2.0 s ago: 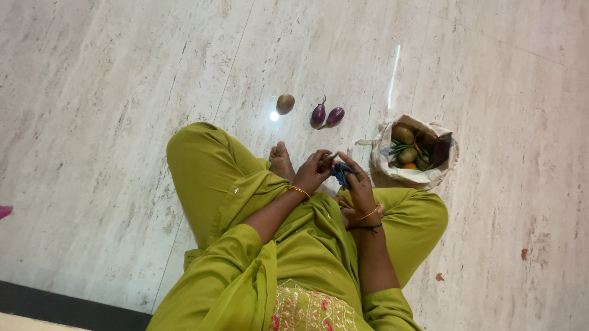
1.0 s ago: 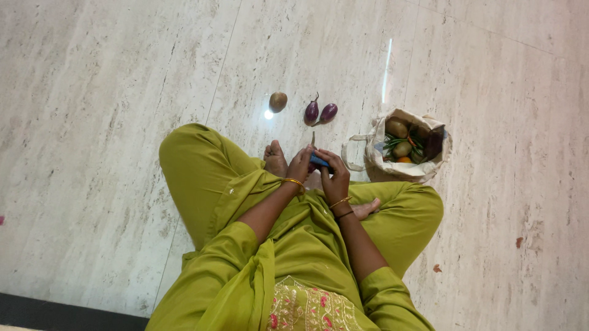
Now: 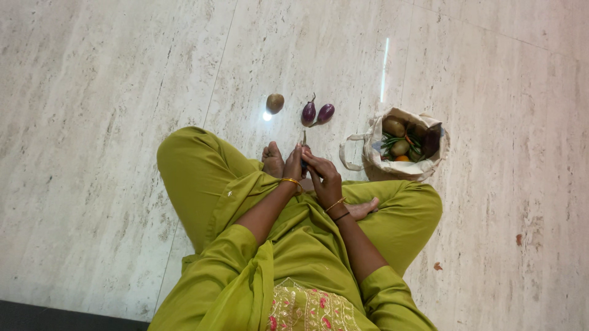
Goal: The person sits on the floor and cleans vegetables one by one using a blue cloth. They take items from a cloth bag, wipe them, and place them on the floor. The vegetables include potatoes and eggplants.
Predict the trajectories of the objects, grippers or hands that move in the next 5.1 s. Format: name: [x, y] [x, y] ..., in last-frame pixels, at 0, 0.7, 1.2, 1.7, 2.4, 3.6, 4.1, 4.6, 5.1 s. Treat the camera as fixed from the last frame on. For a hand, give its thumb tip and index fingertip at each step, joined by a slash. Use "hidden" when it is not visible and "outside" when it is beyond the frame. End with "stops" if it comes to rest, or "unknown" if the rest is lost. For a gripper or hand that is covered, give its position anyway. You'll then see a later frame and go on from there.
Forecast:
blue cloth: [305, 164] [313, 156] [313, 157] [308, 160] [318, 156] [306, 159] [303, 158] [314, 155] [320, 153]
left hand: [298, 144]/[311, 151] [305, 149]/[311, 153] [304, 147]/[305, 155] [295, 143]/[301, 150] [303, 149]/[315, 157] [290, 144]/[298, 149] [287, 143]/[296, 148] [301, 145]/[312, 156] [302, 152]/[312, 160]
right hand: [310, 167]/[306, 155] [320, 161]/[315, 144] [320, 163]/[315, 149] [314, 167]/[310, 155] [326, 161]/[320, 151] [316, 167]/[309, 156] [312, 170]/[304, 159] [321, 165]/[315, 153] [326, 160]/[321, 148]

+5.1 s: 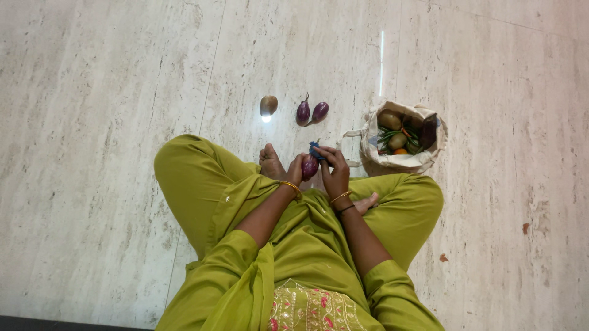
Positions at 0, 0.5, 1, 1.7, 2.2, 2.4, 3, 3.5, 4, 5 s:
long-stemmed purple eggplant: [309, 166] [311, 168] [306, 165] [311, 163] [314, 165] [309, 166] [301, 159] [300, 155] [304, 165] [311, 164]
left hand: [300, 151]/[311, 159] [304, 150]/[315, 161] [301, 146]/[307, 157] [304, 148]/[312, 160] [307, 149]/[316, 165] [301, 147]/[311, 163] [292, 144]/[299, 151] [293, 142]/[299, 149] [297, 147]/[309, 158] [304, 145]/[313, 156]
right hand: [322, 158]/[316, 146] [322, 159]/[315, 147] [319, 161]/[312, 148] [322, 158]/[317, 145] [325, 157]/[319, 144] [318, 162]/[312, 149] [315, 165]/[306, 153] [315, 165]/[307, 153] [319, 165]/[309, 152] [323, 159]/[316, 147]

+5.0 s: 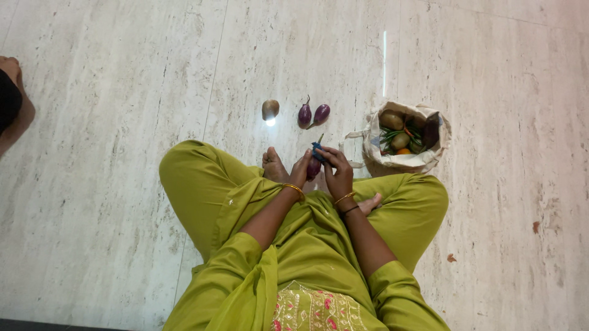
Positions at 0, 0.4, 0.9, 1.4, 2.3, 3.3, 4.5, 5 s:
blue cloth: [318, 153] [318, 153] [315, 153] [309, 157] [316, 153] [321, 154] [317, 157] [310, 162]
long-stemmed purple eggplant: [314, 166] [315, 166] [311, 164] [305, 157] [312, 165] [315, 168] [312, 167] [306, 165]
left hand: [307, 148]/[316, 157] [306, 148]/[315, 158] [304, 146]/[311, 153] [296, 145]/[304, 149] [302, 147]/[314, 158] [308, 151]/[320, 164] [304, 149]/[316, 163] [299, 148]/[309, 154]

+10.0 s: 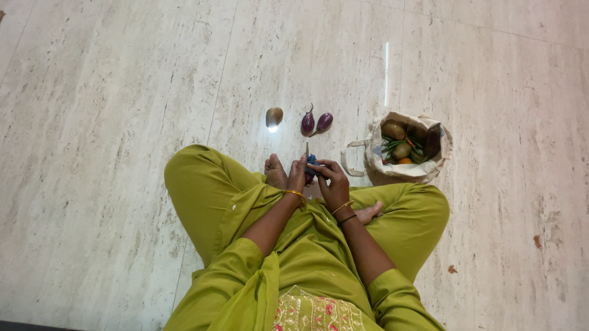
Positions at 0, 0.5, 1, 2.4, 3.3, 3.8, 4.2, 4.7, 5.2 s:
blue cloth: [311, 165] [308, 168] [305, 171] [303, 168] [300, 166] [302, 165] [333, 154] [334, 145] [338, 127]
long-stemmed purple eggplant: [308, 172] [305, 173] [302, 170] [301, 170] [299, 167] [300, 175] [298, 160] [328, 145] [328, 131]
left hand: [302, 156]/[306, 165] [294, 156]/[304, 162] [294, 158]/[301, 164] [293, 153]/[299, 159] [290, 151]/[304, 159] [290, 157]/[302, 161] [300, 158]/[295, 151] [308, 160]/[304, 145] [315, 166]/[312, 155]
right hand: [320, 175]/[311, 163] [318, 178]/[307, 165] [316, 181]/[306, 169] [314, 175]/[303, 163] [311, 174]/[302, 163] [311, 174]/[301, 162] [336, 159]/[334, 147] [319, 147]/[329, 142] [336, 129]/[339, 120]

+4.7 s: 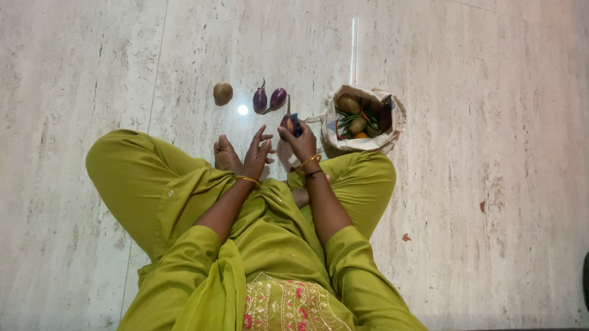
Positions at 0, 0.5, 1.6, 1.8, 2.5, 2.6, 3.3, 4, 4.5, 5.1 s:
blue cloth: [295, 125] [299, 106] [347, 107] [359, 100] [285, 152] [287, 142] [273, 143] [264, 145] [273, 142] [279, 138]
long-stemmed purple eggplant: [288, 126] [288, 111] [297, 111] stops
brown potato: [348, 104] [348, 104] [347, 101] [362, 94] [262, 154] [265, 156] [268, 162] [261, 160] [265, 159] [265, 151]
left hand: [269, 142]/[264, 126] [277, 149]/[273, 136] [283, 151]/[283, 144] [282, 151]/[283, 144] [252, 131]/[266, 140] [258, 130]/[269, 146] [261, 134]/[275, 153] [251, 130]/[270, 147] [257, 132]/[272, 146] [256, 132]/[269, 139]
right hand: [280, 129]/[290, 122] [297, 108]/[300, 99] [341, 112]/[352, 94] [349, 94]/[366, 94] [273, 152]/[277, 135] [281, 146]/[287, 131] [277, 146]/[272, 135] [270, 153]/[266, 141] [276, 148]/[273, 137] [280, 143]/[280, 134]

